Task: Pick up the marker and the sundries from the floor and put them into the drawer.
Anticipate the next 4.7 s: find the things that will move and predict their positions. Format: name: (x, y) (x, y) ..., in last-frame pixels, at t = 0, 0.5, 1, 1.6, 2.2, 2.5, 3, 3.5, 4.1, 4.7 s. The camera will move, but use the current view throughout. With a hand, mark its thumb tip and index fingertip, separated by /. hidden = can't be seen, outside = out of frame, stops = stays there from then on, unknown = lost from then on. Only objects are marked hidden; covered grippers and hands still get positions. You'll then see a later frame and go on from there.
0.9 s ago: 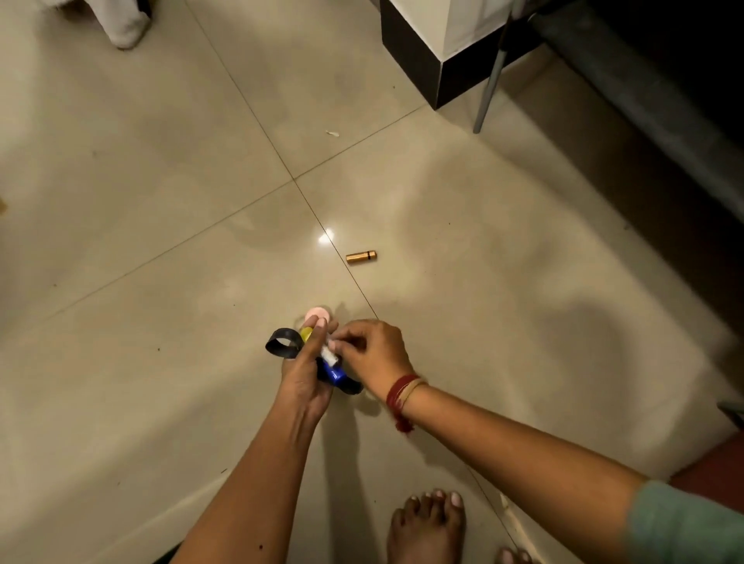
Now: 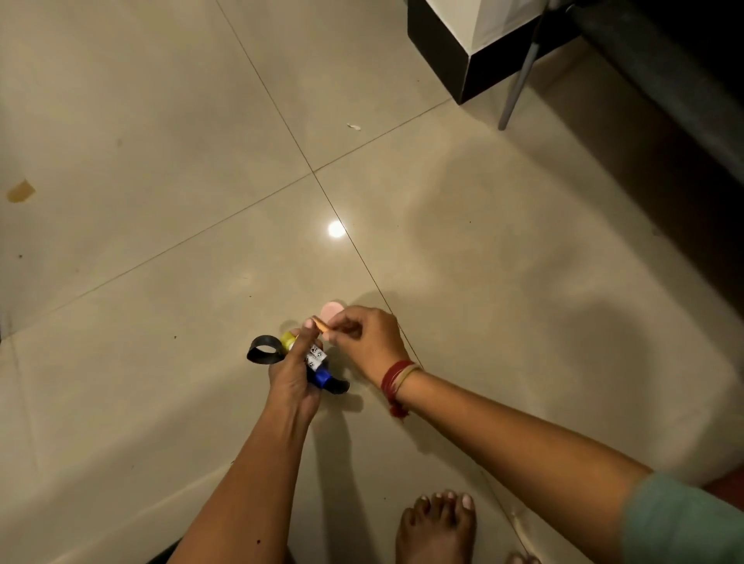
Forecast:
copper-colored battery: (322, 327) (301, 368) (333, 277) hidden hidden hidden hidden hidden hidden hidden
small round pink container: (332, 312) (330, 315) (468, 231) hidden hidden hidden hidden hidden hidden hidden
blue glue stick with yellow cap: (312, 366) (294, 383) (313, 319) hidden hidden hidden hidden hidden hidden hidden
black strap: (272, 354) (255, 363) (272, 236) hidden hidden hidden hidden hidden hidden hidden
left hand: (438, 479)/(431, 469) (429, 444)/(446, 486) (354, 226)/(344, 237) unknown
right hand: (324, 336)/(326, 328) (335, 325)/(325, 297) (422, 244)/(467, 218) unknown

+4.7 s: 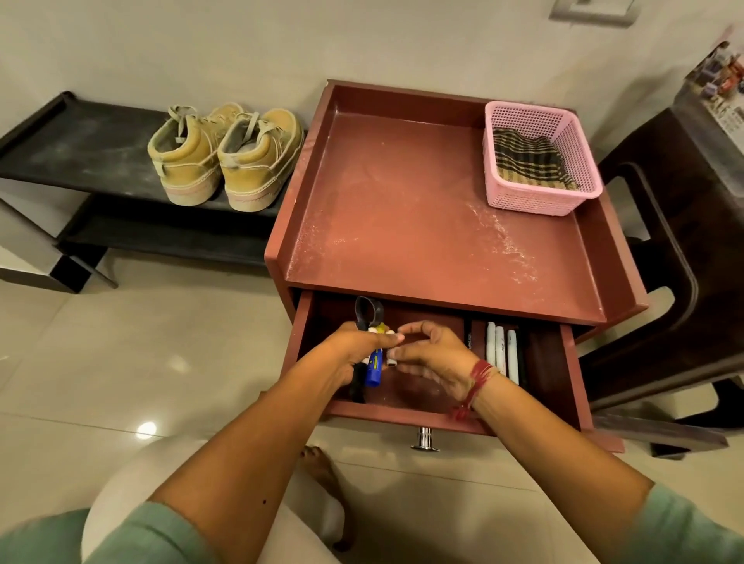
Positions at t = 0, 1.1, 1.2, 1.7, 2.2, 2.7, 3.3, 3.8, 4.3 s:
blue glue stick with yellow cap: (375, 358) (385, 346) (390, 347) (422, 343) (403, 337) (403, 337) (396, 346) (419, 356) (430, 355)
black strap: (366, 319) (365, 352) (370, 355) (368, 352) (369, 311) (359, 365) (352, 368) (349, 369) (378, 349)
white battery: (391, 351) (373, 346) (377, 348) (384, 343) (389, 341) (432, 338) hidden hidden (438, 353)
left hand: (402, 338)/(393, 336) (394, 319)/(385, 320) (389, 324)/(393, 322) (386, 342)/(391, 327) (392, 324)/(395, 324) (370, 329)/(376, 328) (361, 316)/(370, 322) (359, 312)/(370, 324) (390, 323)/(396, 333)
right hand: (390, 358)/(396, 335) (386, 343)/(391, 338) (382, 350)/(391, 338) (413, 346)/(436, 336) (392, 350)/(399, 340) (424, 341)/(432, 329) (393, 370)/(394, 322) (407, 378)/(410, 328) (395, 315)/(393, 309)

